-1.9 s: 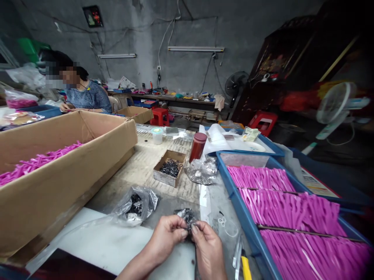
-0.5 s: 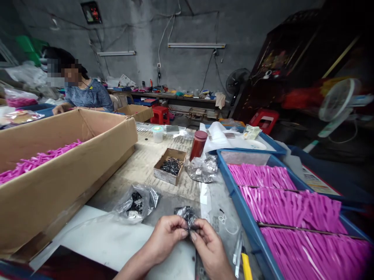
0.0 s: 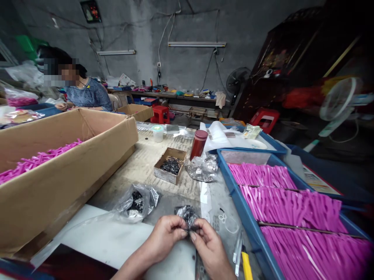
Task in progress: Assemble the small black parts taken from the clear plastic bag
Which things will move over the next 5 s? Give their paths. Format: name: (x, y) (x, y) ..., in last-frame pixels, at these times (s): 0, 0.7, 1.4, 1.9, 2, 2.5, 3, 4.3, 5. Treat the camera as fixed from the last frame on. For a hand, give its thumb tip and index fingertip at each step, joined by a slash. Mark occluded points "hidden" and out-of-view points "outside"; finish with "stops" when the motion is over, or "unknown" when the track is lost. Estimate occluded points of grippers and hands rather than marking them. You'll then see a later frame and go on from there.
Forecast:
small black part: (189, 229) (189, 229) (188, 228) (187, 222) (182, 218) (167, 159) hidden hidden hidden
small black part: hidden hidden hidden hidden hidden hidden hidden (142, 200) (171, 222)
left hand: (185, 233)/(187, 236) (184, 235)/(189, 241) (184, 236)/(188, 238) (182, 231)/(185, 234) (180, 220)/(182, 222) (166, 163)/(170, 161) (137, 202)/(140, 205) (140, 202)/(143, 209) (170, 222)/(170, 234)
right hand: (192, 234)/(189, 228) (192, 235)/(188, 234) (188, 230)/(187, 224) (190, 223)/(189, 216) (193, 222)/(192, 214) (195, 228)/(194, 221) (197, 229)/(196, 224) (192, 225)/(184, 228) (193, 226)/(190, 231)

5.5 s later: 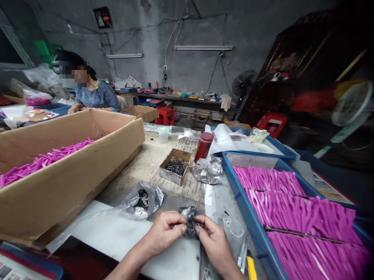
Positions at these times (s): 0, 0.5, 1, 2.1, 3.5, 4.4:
left hand: (186, 226)/(188, 235) (193, 223)/(192, 229) (192, 225)/(195, 231) (193, 225)/(191, 231) (193, 226)/(191, 234) (194, 228)/(193, 236)
right hand: (196, 226)/(192, 220) (196, 223)/(196, 225) (196, 225)/(192, 227) (196, 227)/(194, 233) (196, 227)/(195, 235) (196, 226)/(197, 236)

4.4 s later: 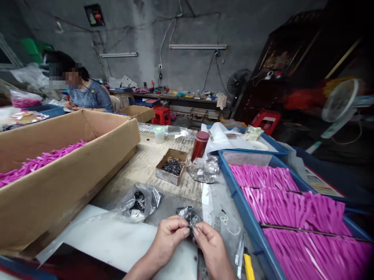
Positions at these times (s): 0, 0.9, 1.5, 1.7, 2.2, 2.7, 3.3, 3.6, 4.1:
small black part: (191, 229) (171, 175) hidden hidden hidden hidden hidden hidden hidden
small black part: hidden hidden hidden hidden hidden (146, 195) (169, 210) (173, 215) (167, 206)
left hand: (190, 230)/(190, 237) (172, 175)/(171, 180) (139, 194)/(142, 199) (136, 205)/(140, 209) (137, 203)/(141, 207) (144, 198)/(147, 201) (169, 216)/(170, 212) (174, 219)/(175, 216) (168, 207)/(168, 209)
right hand: (193, 227)/(194, 237) (193, 224)/(188, 226) unknown

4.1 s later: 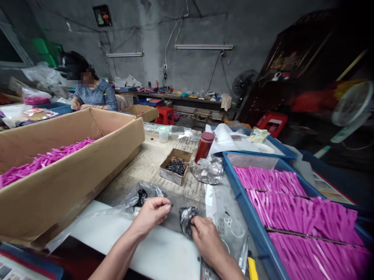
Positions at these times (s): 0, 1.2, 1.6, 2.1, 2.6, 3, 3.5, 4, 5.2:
clear plastic bag of black parts: (142, 197) (142, 197) (142, 197) (142, 197) (142, 197) (142, 197) (142, 197) (142, 197) (152, 196)
small black part: (171, 205) (189, 224) (191, 226) (191, 227) (192, 229) (193, 230) (192, 226) (177, 162) hidden
left hand: (173, 206)/(172, 208) (192, 222)/(190, 225) (192, 225)/(189, 226) (193, 227)/(189, 230) (194, 231)/(189, 234) (196, 233)/(191, 236) (194, 227)/(189, 231) (178, 163)/(178, 165) (154, 194)/(154, 193)
right hand: (196, 226)/(190, 229) (193, 229)/(189, 228) (194, 231)/(192, 226) (194, 232)/(192, 228) (195, 234)/(193, 230) (194, 235)/(195, 229) (194, 228)/(194, 221) (198, 229)/(196, 224) (195, 231)/(194, 231)

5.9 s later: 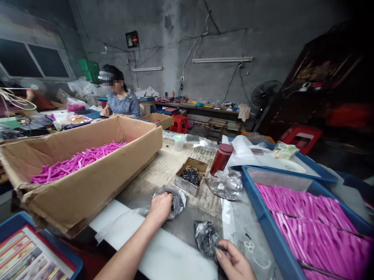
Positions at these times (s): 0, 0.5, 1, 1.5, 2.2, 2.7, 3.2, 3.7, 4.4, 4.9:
small black part: hidden hidden hidden hidden (168, 194) (191, 212) (204, 229) (210, 237) stops
small black pin: hidden hidden hidden hidden hidden (208, 235) (215, 237) stops
left hand: (170, 202)/(171, 203) (168, 198)/(170, 202) (164, 198)/(168, 203) (165, 197)/(169, 200) (169, 195)/(168, 196) (191, 216)/(190, 214) (205, 230)/(202, 235) (210, 238)/(211, 244) (206, 240)/(215, 233) (205, 242)/(215, 236)
right hand: (216, 249)/(213, 249) (218, 247)/(215, 248) (218, 238)/(213, 239) (211, 239)/(205, 242) (212, 241)/(207, 245) (214, 241)/(205, 236) (216, 241)/(210, 233) (215, 241)/(209, 234) (216, 243)/(210, 234) (215, 245)/(210, 240)

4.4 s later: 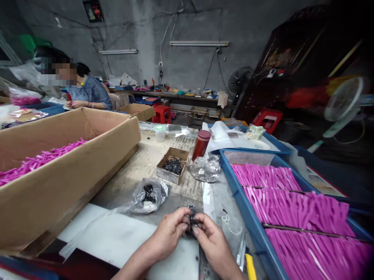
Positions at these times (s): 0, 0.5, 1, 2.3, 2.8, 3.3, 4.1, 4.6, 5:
small black part: (190, 222) (190, 223) (190, 224) (176, 191) (162, 169) hidden hidden hidden hidden
left hand: (186, 227)/(194, 219) (185, 229)/(194, 221) (183, 231)/(194, 221) (175, 192)/(175, 182) (160, 171)/(164, 173) (149, 198)/(152, 202) (149, 196)/(154, 200) (148, 195)/(154, 197) (142, 191)/(147, 194)
right hand: (195, 228)/(189, 221) (194, 230)/(190, 226) (193, 231)/(190, 228) (196, 223)/(193, 219) (199, 229)/(195, 227) (195, 229)/(192, 228) (197, 224)/(193, 225) (193, 223)/(187, 226) (194, 223)/(187, 226)

